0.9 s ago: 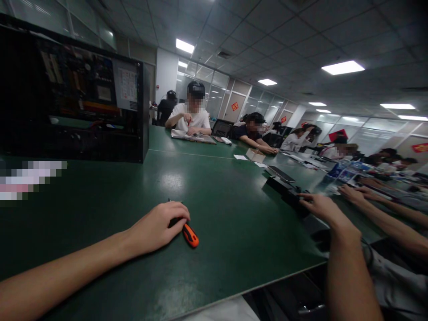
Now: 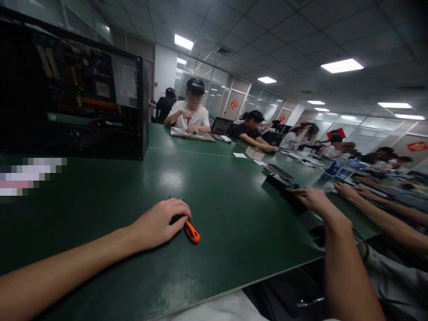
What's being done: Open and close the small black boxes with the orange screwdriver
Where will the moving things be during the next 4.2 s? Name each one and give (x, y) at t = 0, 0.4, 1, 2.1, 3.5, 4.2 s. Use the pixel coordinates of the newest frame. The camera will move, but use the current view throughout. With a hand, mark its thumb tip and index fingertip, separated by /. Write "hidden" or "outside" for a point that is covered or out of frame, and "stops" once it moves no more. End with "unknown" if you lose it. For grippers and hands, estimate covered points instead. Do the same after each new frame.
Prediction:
orange and black screwdriver: (191, 231) (191, 231) (191, 231) (178, 181) (205, 181) (205, 182)
small black box with circuit board: (276, 183) (276, 183) (276, 183) (199, 209) (191, 215) (190, 216)
flat black box lid: (278, 178) (278, 178) (278, 178) (199, 202) (190, 208) (190, 209)
left hand: (188, 217)/(192, 223) (187, 217)/(192, 222) (187, 218)/(192, 223) (176, 190)/(181, 177) (191, 220)/(192, 206) (190, 220)/(193, 205)
right hand: (297, 194)/(290, 193) (299, 190)/(296, 190) (290, 190)/(287, 189) (210, 210)/(207, 201) (204, 181)/(202, 178) (205, 182)/(202, 180)

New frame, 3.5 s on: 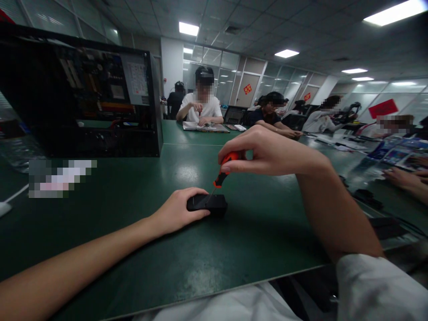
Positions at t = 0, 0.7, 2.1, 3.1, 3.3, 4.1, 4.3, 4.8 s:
orange and black screwdriver: (223, 173) (223, 174) (218, 174) (231, 165) (227, 167) (224, 163) (224, 166) (248, 186)
left hand: (209, 213)/(210, 198) (209, 213)/(210, 197) (207, 212)/(209, 205) (223, 207)/(220, 197) (223, 207)/(219, 197) (223, 207)/(219, 197) (223, 208)/(219, 197) (217, 213)/(215, 200)
right hand: (221, 173)/(219, 170) (223, 174)/(219, 172) (217, 173)/(215, 172) (232, 166)/(227, 168) (230, 166)/(223, 168) (226, 164)/(217, 164) (224, 171)/(216, 169) (248, 192)/(243, 188)

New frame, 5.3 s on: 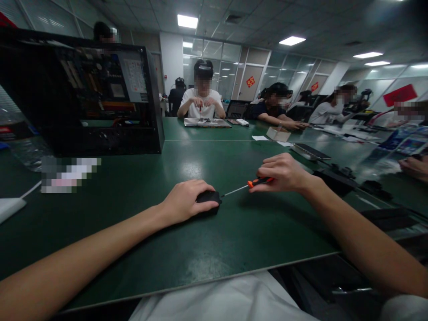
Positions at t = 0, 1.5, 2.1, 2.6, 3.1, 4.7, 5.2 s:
orange and black screwdriver: (259, 181) (226, 184) (217, 185) (229, 181) (219, 185) (214, 215) (214, 215)
small black box with circuit board: (209, 200) (204, 198) (203, 198) (294, 161) stops
flat black box lid: (208, 195) (204, 192) (203, 191) (193, 173) (188, 174) (206, 193) (211, 195)
left hand: (217, 205)/(214, 195) (206, 202)/(206, 190) (205, 202)/(204, 190) (192, 173)/(194, 182) (190, 174)/(191, 176) (203, 192)/(206, 193) (207, 195)/(211, 199)
right hand: (249, 190)/(262, 181) (227, 189)/(220, 183) (220, 190)/(211, 184) (225, 186)/(221, 181) (219, 188)/(214, 180) (300, 149)/(283, 128) unknown

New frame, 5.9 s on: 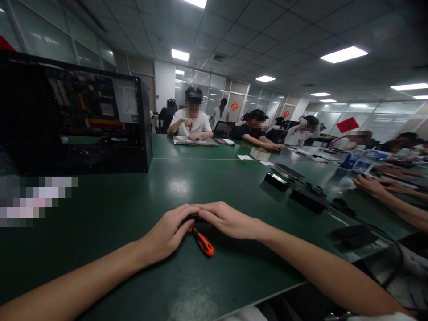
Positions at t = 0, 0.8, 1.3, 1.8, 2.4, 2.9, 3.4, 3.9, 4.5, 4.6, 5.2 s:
orange and black screwdriver: (203, 243) (203, 243) (203, 243) (203, 243) (203, 243) (203, 243) (206, 238) (191, 213) (191, 197) (196, 201) (236, 193)
small black box with circuit board: (308, 202) (308, 202) (308, 202) (308, 202) (308, 202) (308, 202) (308, 202) (289, 200) (204, 241) (204, 241) (209, 237)
flat black box lid: (310, 195) (310, 195) (310, 195) (310, 195) (310, 195) (310, 195) (310, 195) (290, 193) (204, 234) (204, 234) (208, 231)
flat black box lid: (197, 217) (276, 175) (274, 177) (274, 175) (277, 177) (275, 176) (276, 174) (269, 182) stops
left hand: (194, 220)/(206, 215) (195, 235)/(206, 236) (195, 237)/(206, 237) (195, 236)/(206, 237) (195, 237)/(206, 237) (195, 237)/(206, 237) (197, 237)/(206, 237) (185, 218)/(193, 212) (185, 209)/(193, 199) (189, 212)/(198, 202) (210, 241)/(215, 225)
right hand: (198, 214)/(183, 210) (273, 176)/(276, 174) (274, 176)/(272, 174) (280, 176)/(276, 172) (285, 181)/(285, 180) (279, 175)/(271, 173) (286, 177)/(284, 176) (294, 196)/(294, 194) (206, 225)/(206, 208) (202, 217)/(200, 200) (238, 186)/(238, 186)

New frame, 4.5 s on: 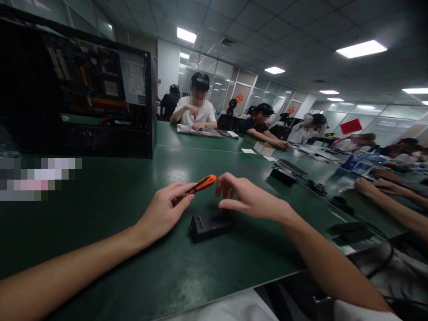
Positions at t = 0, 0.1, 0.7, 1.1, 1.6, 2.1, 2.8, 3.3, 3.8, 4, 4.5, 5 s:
orange and black screwdriver: (201, 185) (207, 189) (250, 183) (249, 183) (248, 180) (249, 182) (248, 182) (229, 169) (235, 173) (233, 172) (236, 173) (240, 178)
left hand: (194, 196)/(201, 187) (198, 199)/(207, 191) (217, 228)/(221, 213) (216, 229)/(221, 214) (214, 229)/(220, 213) (215, 230)/(220, 213) (216, 233)/(219, 211) (215, 233)/(216, 217) (215, 232)/(216, 217) (216, 232)/(215, 216) stops
right hand: (215, 212)/(214, 196) (212, 204)/(208, 188) (251, 176)/(250, 177) (252, 174)/(251, 176) (248, 173)/(249, 176) (248, 177)/(250, 179) (247, 174)/(248, 175) (216, 164)/(230, 165) (227, 161)/(236, 164) (224, 160)/(233, 166) (228, 161)/(236, 167) (232, 162)/(239, 167)

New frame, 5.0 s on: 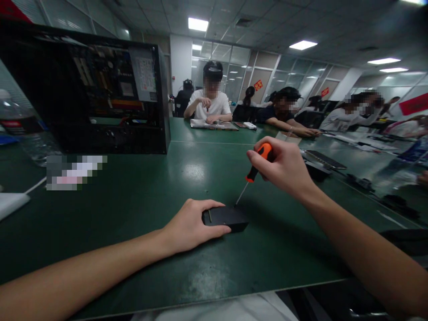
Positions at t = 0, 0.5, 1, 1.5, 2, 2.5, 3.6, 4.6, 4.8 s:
orange and black screwdriver: (254, 170) (256, 175) (255, 177) (254, 183) (247, 185) (241, 192) (250, 188) (230, 193) (232, 190)
small black box with circuit board: (227, 222) (226, 221) (226, 220) (227, 219) (227, 219) (201, 209) (204, 204) (208, 207) (207, 206)
flat black box lid: (226, 215) (225, 214) (225, 214) (225, 212) (226, 214) (201, 202) (203, 198) stops
left hand: (230, 230)/(228, 211) (230, 230)/(228, 210) (229, 229)/(228, 210) (228, 229)/(230, 210) (227, 228)/(229, 209) (201, 214)/(209, 199) (212, 208)/(210, 194) (207, 209)/(206, 195) (206, 205)/(206, 193)
right hand: (244, 153)/(254, 158) (249, 158)/(259, 162) (250, 170)/(251, 164) (246, 174)/(255, 166) (248, 191)/(240, 165) (235, 201)/(234, 195) (248, 193)/(239, 193) (228, 198)/(219, 194) (230, 196)/(223, 193)

